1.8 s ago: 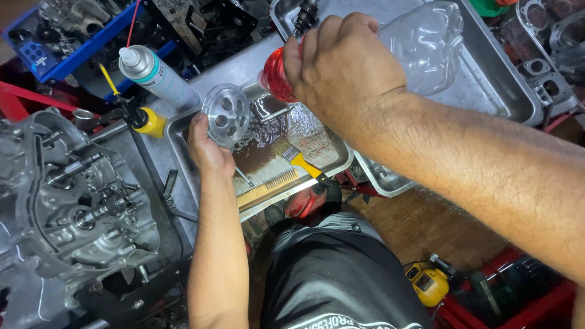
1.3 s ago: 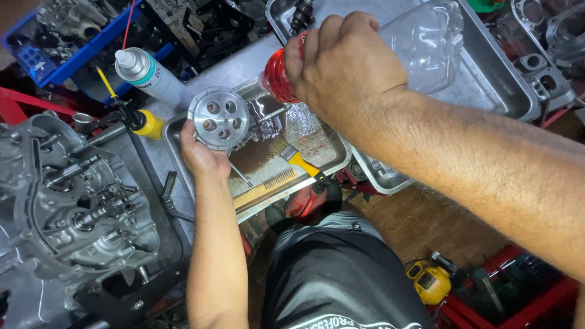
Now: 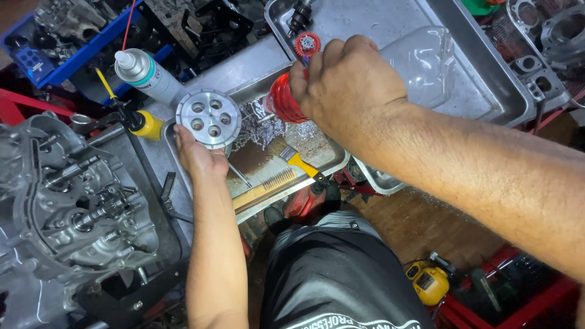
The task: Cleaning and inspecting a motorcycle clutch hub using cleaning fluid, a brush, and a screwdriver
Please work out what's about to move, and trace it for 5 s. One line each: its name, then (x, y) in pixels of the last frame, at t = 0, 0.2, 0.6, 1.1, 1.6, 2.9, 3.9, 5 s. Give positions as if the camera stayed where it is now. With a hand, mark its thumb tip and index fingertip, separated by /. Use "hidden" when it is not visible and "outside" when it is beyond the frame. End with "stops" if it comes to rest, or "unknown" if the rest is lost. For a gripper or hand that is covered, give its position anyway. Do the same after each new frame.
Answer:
round silver clutch pressure plate with holes: (208, 119) (210, 118) (216, 122) (216, 136) (229, 134) (219, 135) (194, 141) hidden
clear plastic bottle of red fluid: (364, 80) (360, 83) (352, 80) (353, 81) (350, 80) (337, 62) (265, 32) (233, 35)
left hand: (176, 127)/(181, 117) (176, 126)/(183, 115) (189, 122)/(192, 116) (191, 139)/(224, 120) (201, 130)/(229, 116) (187, 129)/(219, 112) (165, 160)/(169, 144) unknown
right hand: (331, 98)/(296, 63) (329, 105)/(294, 69) (319, 96)/(290, 65) (328, 102)/(288, 64) (311, 91)/(294, 64) (313, 82)/(269, 41) (286, 59)/(284, 2) (497, 175)/(518, 172)

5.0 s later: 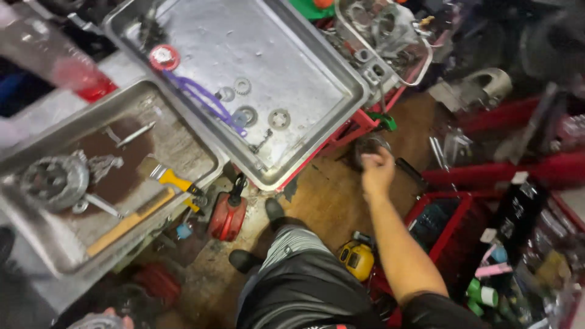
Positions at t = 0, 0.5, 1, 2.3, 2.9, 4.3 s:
round silver clutch pressure plate with holes: hidden outside (255, 300) (265, 304) (274, 306) (274, 303)
green-handled air blow gun: (384, 121) (387, 120) (434, 153) (336, 280) (338, 276) (352, 288)
right hand: (362, 155)/(377, 148) (376, 124)/(381, 120) (437, 147)/(407, 167) (337, 289)/(329, 273) (335, 285)/(327, 269) (351, 293)/(339, 277)

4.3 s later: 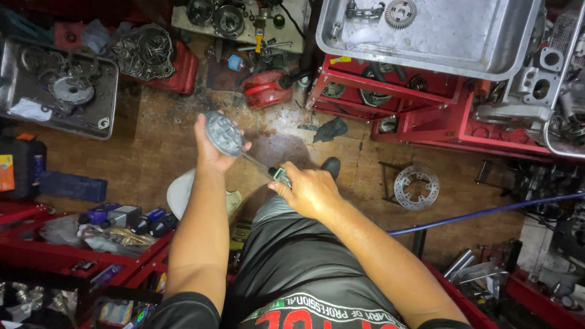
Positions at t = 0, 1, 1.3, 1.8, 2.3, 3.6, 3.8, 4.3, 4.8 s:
round silver clutch pressure plate with holes: (224, 133) (228, 143) (236, 136) (241, 131) (223, 127) (237, 140) (235, 136) (238, 137) (241, 135)
green-handled air blow gun: (281, 176) (281, 162) (276, 176) (272, 179) (290, 180) (286, 168) (287, 174) (293, 163) (293, 147)
left hand: (201, 114)/(222, 111) (211, 120)/(229, 123) (223, 110)/(219, 120) (219, 103)/(235, 116) (194, 111)/(219, 104) (213, 120)/(244, 113) (210, 117)/(240, 108) (214, 117)/(245, 107) (221, 116)/(250, 107)
right hand: (275, 183)/(283, 169) (270, 172)/(278, 161) (274, 187)/(277, 168) (270, 188)/(278, 173) (284, 187)/(295, 174) (274, 179)/(282, 166) (279, 185)/(286, 174) (285, 175)/(293, 164) (284, 160)/(292, 146)

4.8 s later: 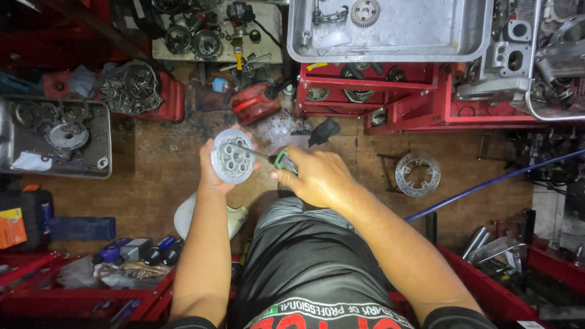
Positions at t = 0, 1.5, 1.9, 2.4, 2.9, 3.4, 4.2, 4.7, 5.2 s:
round silver clutch pressure plate with holes: (233, 155) (236, 152) (234, 148) (237, 147) (240, 147) (227, 150) (213, 148) (226, 133) (263, 50)
green-handled air blow gun: (282, 161) (286, 163) (293, 175) (270, 192) (264, 193) (285, 190) (294, 161) (319, 124) (398, 71)
left hand: (210, 141)/(237, 127) (211, 135)/(240, 122) (221, 123)/(211, 127) (220, 123)/(219, 133) (217, 122)/(231, 134) (209, 128)/(226, 130) (176, 136)/(212, 115) (197, 113)/(232, 100) (240, 17)/(265, 4)
right hand: (274, 175)/(281, 159) (278, 179)/(284, 164) (289, 189)/(295, 168) (270, 201)/(282, 190) (260, 200)/(275, 189) (278, 202)/(287, 181) (283, 175)/(292, 167) (309, 136)/(315, 130) (394, 77)/(381, 68)

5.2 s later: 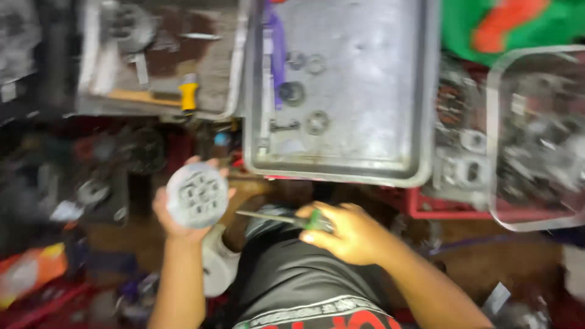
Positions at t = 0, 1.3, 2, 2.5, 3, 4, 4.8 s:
round silver clutch pressure plate with holes: (197, 195) (231, 159) (284, 97) (301, 11) stops
green-handled air blow gun: (313, 221) (354, 192) (397, 184) (468, 216) (437, 196) hidden hidden
left hand: (161, 194)/(196, 160) (203, 147)/(238, 119) (269, 64)/(298, 61) outside (289, 27)/(286, 2) (93, 191)/(93, 179) (122, 43)/(101, 3)
right hand: (304, 233)/(300, 214) (345, 207)/(339, 184) (389, 191)/(387, 169) (459, 212)/(478, 206) (464, 117)/(468, 132) (323, 218)/(353, 214) (191, 118)/(204, 97)

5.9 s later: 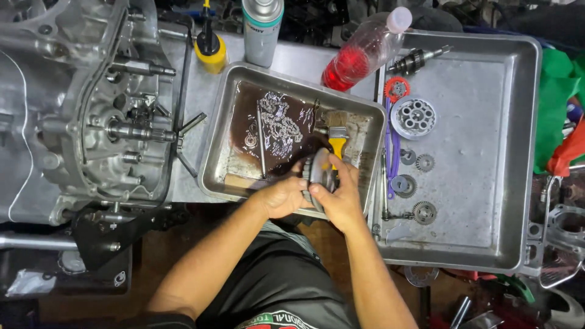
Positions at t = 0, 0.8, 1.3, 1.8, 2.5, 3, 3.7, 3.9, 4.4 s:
splined metal clutch hub: (319, 175) (344, 170) (359, 178) (318, 162) (242, 142) (265, 145) stops
yellow-handled paintbrush: (337, 144) (337, 144) (337, 144) (337, 144) (295, 153) (300, 144) (276, 174) (283, 175) (301, 183)
small clutch lifter plate with bearing: hidden (293, 159) hidden hidden hidden (328, 143) stops
left hand: (308, 178)/(321, 166) (303, 172)/(305, 140) (310, 180)/(321, 152) (313, 157)/(300, 143) (253, 150)/(234, 129) (248, 136)/(253, 129) (252, 129)/(255, 127) (247, 128)/(253, 130) (252, 127)/(266, 134)
right hand: (309, 191)/(332, 159) (365, 166)/(347, 144) (392, 181)/(367, 154) (345, 160)/(341, 149) (296, 166)/(299, 157) (288, 155)/(292, 146) (269, 185)/(271, 184) (273, 185)/(275, 187) (286, 186)/(287, 185)

